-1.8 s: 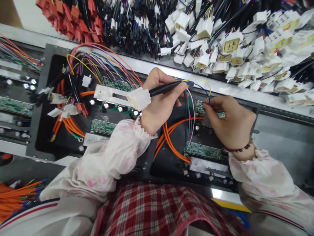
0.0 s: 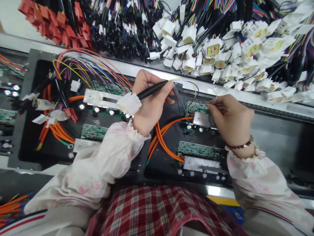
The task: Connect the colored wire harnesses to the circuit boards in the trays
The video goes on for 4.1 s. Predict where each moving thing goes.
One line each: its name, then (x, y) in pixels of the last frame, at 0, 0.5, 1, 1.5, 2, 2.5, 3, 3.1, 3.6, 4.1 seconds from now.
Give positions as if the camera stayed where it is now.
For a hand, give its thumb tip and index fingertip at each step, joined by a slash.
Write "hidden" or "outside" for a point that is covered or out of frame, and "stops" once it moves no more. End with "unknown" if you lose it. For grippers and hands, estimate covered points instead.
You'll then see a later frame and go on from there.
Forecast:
right hand: (206, 105)/(208, 104) (207, 105)/(209, 105) (195, 117)/(196, 118) (190, 105)/(191, 106) (193, 118)/(193, 118) (191, 108)/(193, 107) (191, 108)/(193, 108) (191, 108)/(193, 108) (191, 107)/(193, 108) (196, 103)/(196, 103)

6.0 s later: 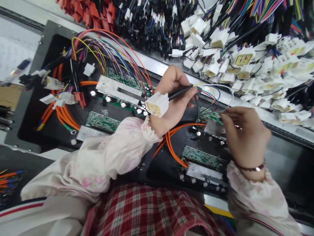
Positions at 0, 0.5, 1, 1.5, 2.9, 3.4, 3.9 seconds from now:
small wire harness with white connector: (181, 92) (184, 100) (190, 107) (192, 113) (151, 122) stops
left hand: (201, 88)/(187, 87) (195, 96)/(193, 98) (186, 103)/(193, 107) (189, 104)/(194, 107) outside unknown
right hand: (220, 116)/(222, 111) (214, 111)/(214, 109) (211, 111)/(211, 109) (209, 111)/(209, 108) (227, 128)/(241, 112) unknown

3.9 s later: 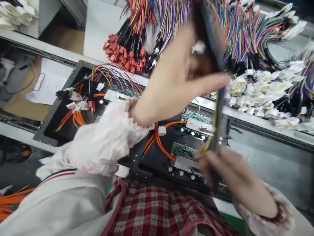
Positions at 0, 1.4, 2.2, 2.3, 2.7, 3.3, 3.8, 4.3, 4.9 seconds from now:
large multicolored wire harness with white connector: (216, 59) (171, 95) (167, 96) (168, 95) (171, 94) (167, 95) stops
left hand: (207, 87)/(209, 91) (179, 109)/(169, 100) (181, 108)/(170, 100) (184, 105)/(172, 99) (192, 99)/(177, 97) (185, 98)/(168, 97) (184, 98)/(168, 98) (188, 97)/(169, 96) (190, 97)/(170, 96)
right hand: (199, 166)/(190, 162) (188, 109)/(193, 109) (195, 110)/(196, 103) (198, 108)/(197, 106) (206, 131)/(208, 135) (202, 115)/(203, 114) (203, 115)/(203, 115) (208, 124)/(208, 125) (216, 118)/(216, 118)

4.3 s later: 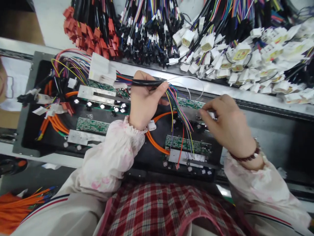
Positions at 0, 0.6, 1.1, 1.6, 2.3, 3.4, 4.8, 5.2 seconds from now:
right hand: (203, 112)/(204, 114) (214, 104)/(214, 103) (213, 103)/(214, 103) (192, 114)/(193, 114) (234, 116)/(232, 115) (198, 105)/(196, 107) (185, 104)/(186, 103) (193, 98)/(191, 98)

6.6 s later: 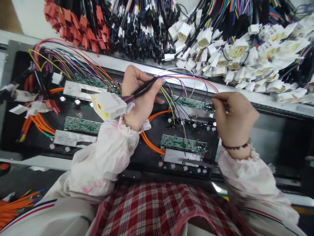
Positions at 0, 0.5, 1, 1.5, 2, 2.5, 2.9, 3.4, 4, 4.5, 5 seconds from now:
left hand: (166, 82)/(148, 80) (166, 80)/(147, 81) (165, 80)/(147, 81) (165, 79)/(147, 80) (165, 83)/(148, 83) (167, 81)/(150, 82) (166, 79)/(152, 81) (169, 80)/(152, 83) (167, 80)/(152, 80) (169, 80)/(153, 83) (176, 78)/(151, 85)
right hand: (216, 103)/(211, 102) (212, 104)/(209, 104) (197, 107)/(203, 99) (188, 99)/(186, 98) (185, 99)/(184, 99) (206, 114)/(205, 114) (208, 104)/(208, 103) (208, 104)/(209, 104) (210, 115)/(210, 114) (206, 105)/(207, 104) (214, 102)/(216, 100)

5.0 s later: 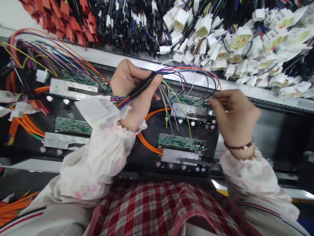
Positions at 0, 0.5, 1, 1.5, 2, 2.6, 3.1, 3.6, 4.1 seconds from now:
left hand: (171, 73)/(144, 80) (165, 74)/(145, 78) (166, 77)/(146, 78) (168, 76)/(148, 78) (167, 75)/(148, 79) (170, 75)/(146, 76) (169, 78)/(146, 77) (167, 77)/(144, 77) (164, 77)/(146, 77)
right hand: (213, 98)/(215, 96) (220, 78)/(218, 76) (230, 83)/(231, 85) (210, 101)/(212, 99) (210, 103)/(215, 100) (212, 103)/(213, 102) (209, 103)/(210, 103) (181, 111)/(183, 112) (195, 116)/(196, 114)

